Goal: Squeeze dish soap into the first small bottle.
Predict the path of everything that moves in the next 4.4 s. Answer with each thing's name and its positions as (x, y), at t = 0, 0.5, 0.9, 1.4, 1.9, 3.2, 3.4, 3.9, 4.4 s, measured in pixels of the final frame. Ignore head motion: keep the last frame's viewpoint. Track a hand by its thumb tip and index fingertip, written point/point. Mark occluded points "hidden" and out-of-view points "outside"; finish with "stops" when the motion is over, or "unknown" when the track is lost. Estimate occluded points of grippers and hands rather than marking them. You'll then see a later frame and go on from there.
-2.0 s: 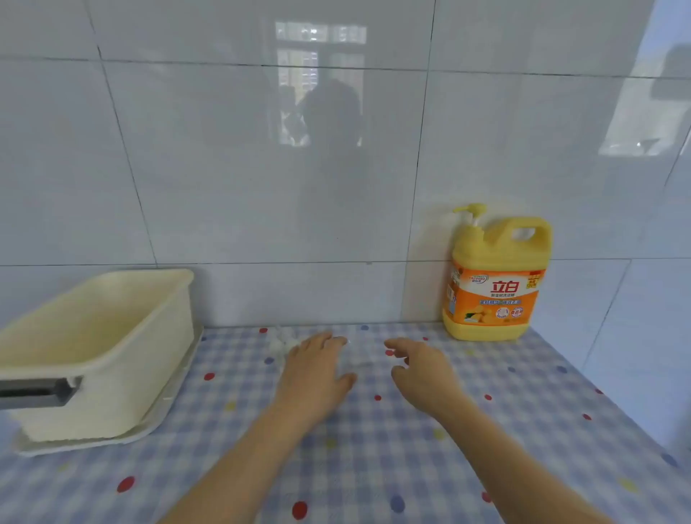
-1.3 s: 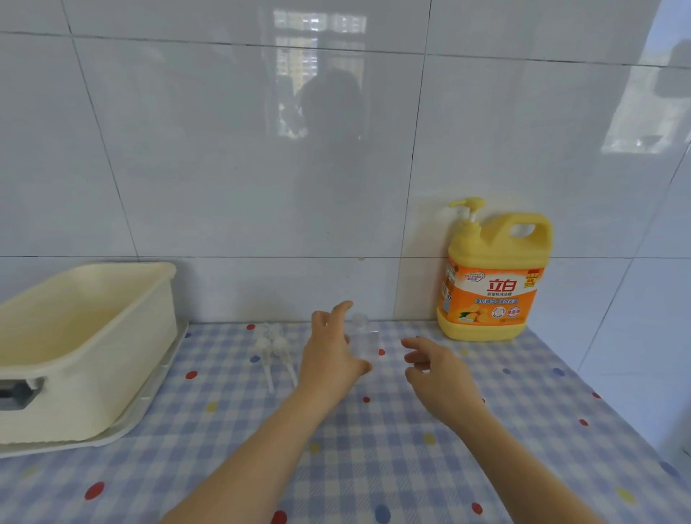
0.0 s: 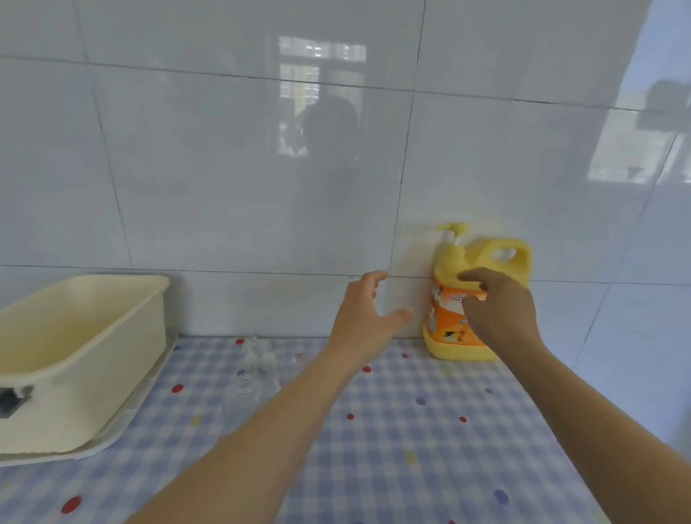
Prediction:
yellow dish soap jug with pump: (466, 301) (477, 300) (480, 308) (417, 333) (362, 380) (353, 375) stops
small clear plastic bottle: (244, 402) (244, 402) (244, 402) (244, 402) hidden (252, 303) (251, 302) (245, 314) (247, 319)
left hand: (409, 309)/(387, 271) (448, 299)/(421, 266) (454, 309)/(419, 275) (412, 328)/(371, 281) (318, 365)/(281, 306) (282, 313)/(283, 288) (270, 311)/(285, 287) (265, 315)/(289, 299) (280, 324)/(286, 300)
right hand: (473, 300)/(458, 273) (500, 260)/(487, 232) (512, 260)/(482, 246) (458, 263)/(418, 237) (402, 306)/(364, 275) (324, 239)/(286, 229) (319, 240)/(283, 235) (308, 266)/(298, 273) (317, 265)/(307, 272)

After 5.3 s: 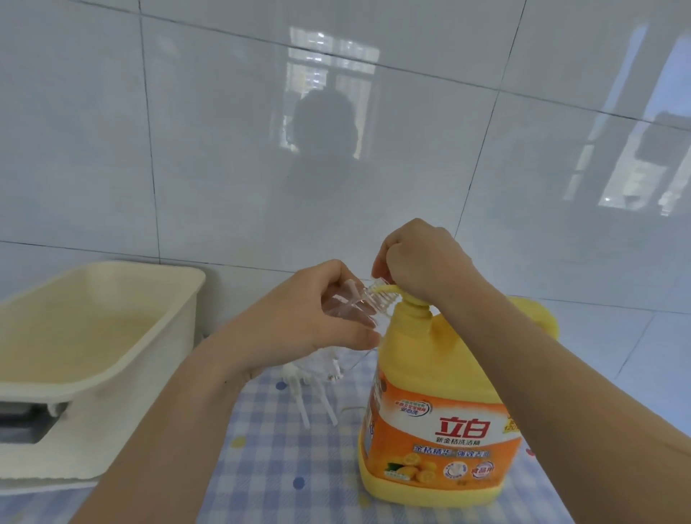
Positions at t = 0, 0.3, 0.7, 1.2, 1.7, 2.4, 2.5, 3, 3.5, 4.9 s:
yellow dish soap jug with pump: (445, 402) (445, 402) (445, 402) (445, 402) (445, 402) (445, 402) (445, 402) (436, 383) stops
small clear plastic bottle: (340, 328) (340, 337) (342, 341) (350, 324) (344, 337) (357, 333) (359, 332) (368, 315) (364, 318) (359, 310)
left hand: (384, 344)/(360, 306) (385, 353)/(362, 312) (389, 340)/(370, 304) (393, 329)/(377, 289) (380, 349)/(368, 304) (407, 340)/(378, 293) (399, 336)/(380, 290) (400, 320)/(382, 284) (392, 320)/(376, 284) (385, 300)/(373, 280)
right hand: (402, 265)/(376, 271) (398, 269)/(374, 273) (399, 265)/(376, 271) (403, 246)/(377, 253) (396, 265)/(372, 270) (473, 231)/(452, 245) (486, 257)/(479, 288) (457, 263)/(466, 297) (408, 235)/(415, 257) (428, 259)/(432, 273)

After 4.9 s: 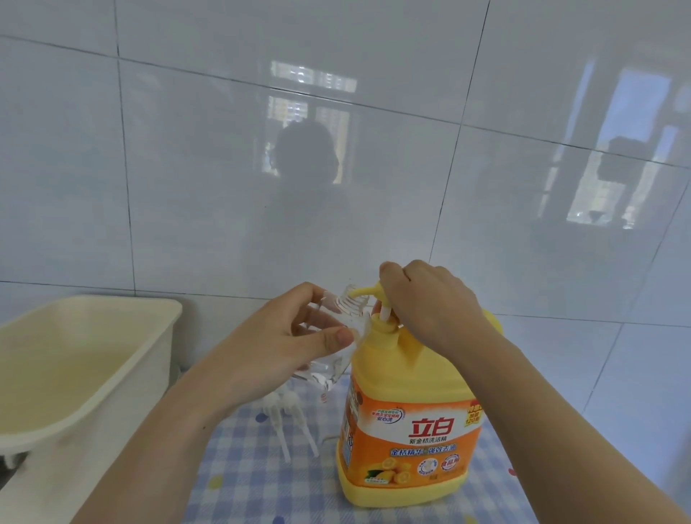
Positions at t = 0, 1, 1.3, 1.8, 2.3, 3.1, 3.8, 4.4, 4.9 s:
small clear plastic bottle: (329, 340) (331, 342) (330, 340) (323, 352) (324, 351) (323, 353) (322, 355) (330, 346) (321, 353)
left hand: (357, 327)/(347, 307) (357, 333)/(352, 310) (356, 333)/(350, 313) (351, 350)/(342, 335) (356, 345)/(350, 326) (362, 349)/(346, 337) (350, 368)/(350, 337) (352, 353)/(350, 326) (342, 364)/(334, 343)
right hand: (400, 284)/(403, 298) (350, 220)/(339, 254) (356, 267)/(351, 283) (370, 296)/(370, 301) (362, 265)/(352, 275) (336, 241)/(340, 229) (348, 257)/(340, 268) (341, 226)/(360, 217) (348, 255)/(354, 241)

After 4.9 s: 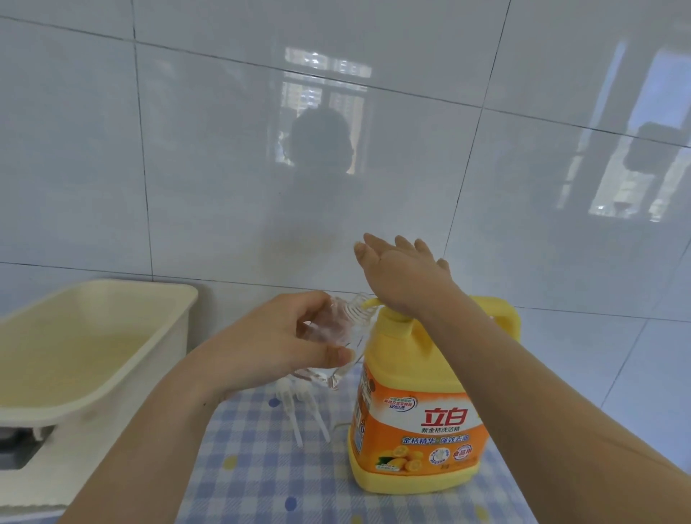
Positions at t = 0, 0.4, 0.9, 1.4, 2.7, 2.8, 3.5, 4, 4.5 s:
left hand: (355, 351)/(347, 331) (357, 351)/(356, 325) (367, 348)/(364, 319) (360, 340)/(363, 313) (362, 346)/(367, 320) stops
right hand: (363, 242)/(368, 229) (368, 252)/(364, 246) (372, 235)/(368, 246) (368, 214)/(371, 210) (389, 229)/(389, 258) (382, 222)/(386, 259) (387, 262)/(371, 274) (400, 280)/(391, 286) (396, 282)/(389, 290)

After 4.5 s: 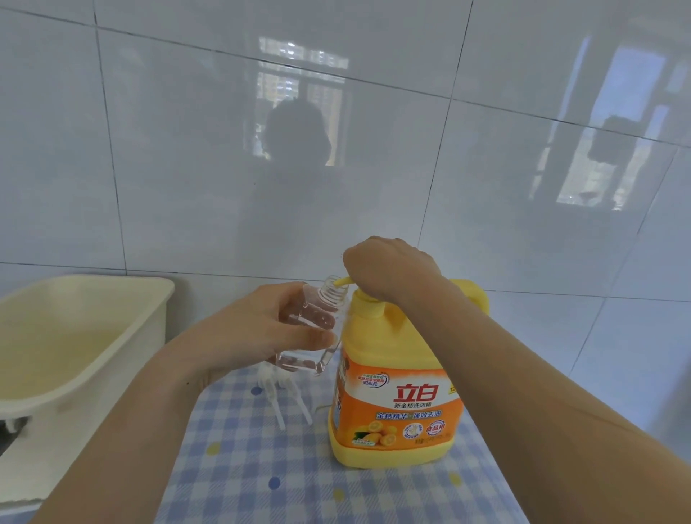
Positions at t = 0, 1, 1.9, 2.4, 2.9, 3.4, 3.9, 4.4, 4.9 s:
small clear plastic bottle: (312, 327) (317, 315) (315, 325) (322, 311) (317, 324) (317, 325) (321, 315) (320, 313) (314, 328)
left hand: (338, 332)/(343, 306) (336, 326)/(344, 302) (333, 345)/(342, 307) (334, 351)/(344, 302) (328, 360)/(342, 319) (328, 363)/(339, 319) (339, 354)/(344, 310) (342, 350)/(344, 302) (330, 361)/(340, 322)
right hand: (370, 267)/(364, 274) (350, 245)/(344, 263) (357, 253)/(347, 266) (345, 204)/(352, 245) (369, 264)/(365, 281) (363, 265)/(356, 274) (364, 246)/(357, 261) (354, 220)/(347, 243) (357, 263)/(356, 276)

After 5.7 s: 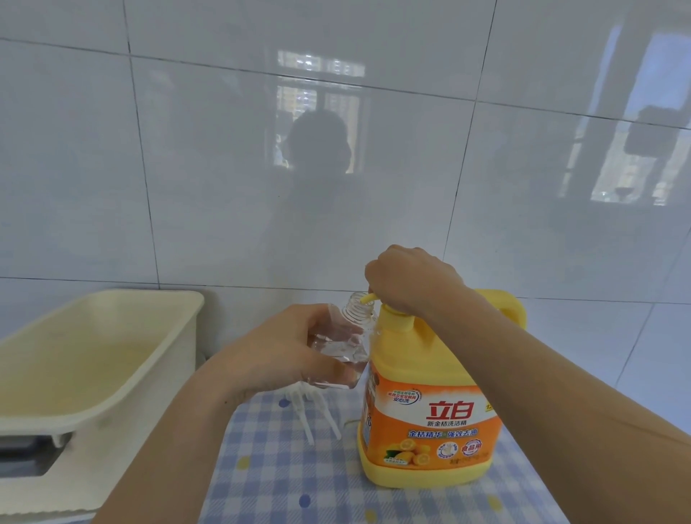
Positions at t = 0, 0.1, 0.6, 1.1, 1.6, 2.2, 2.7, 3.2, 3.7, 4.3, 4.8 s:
small clear plastic bottle: (341, 342) (341, 342) (346, 329) (348, 329) (341, 343) (340, 341) (346, 328) (344, 337) (341, 343) (342, 339) (348, 329)
left hand: (362, 378)/(368, 334) (366, 376)/(369, 329) (370, 363)/(370, 317) (367, 364)/(367, 320) (351, 387)/(363, 337) (358, 380)/(366, 334) (370, 364)/(372, 318) (361, 371)/(354, 337) (358, 375)/(368, 331) (362, 368)/(371, 325) (374, 359)/(373, 313)
right hand: (384, 273)/(381, 287) (383, 270)/(375, 284) (381, 228)/(375, 251) (386, 250)/(378, 262) (390, 271)/(389, 280) (389, 269)/(388, 275) (388, 233)/(391, 251) (386, 266)/(388, 274) (386, 271)/(385, 277) (384, 266)/(382, 273) (389, 234)/(395, 253)

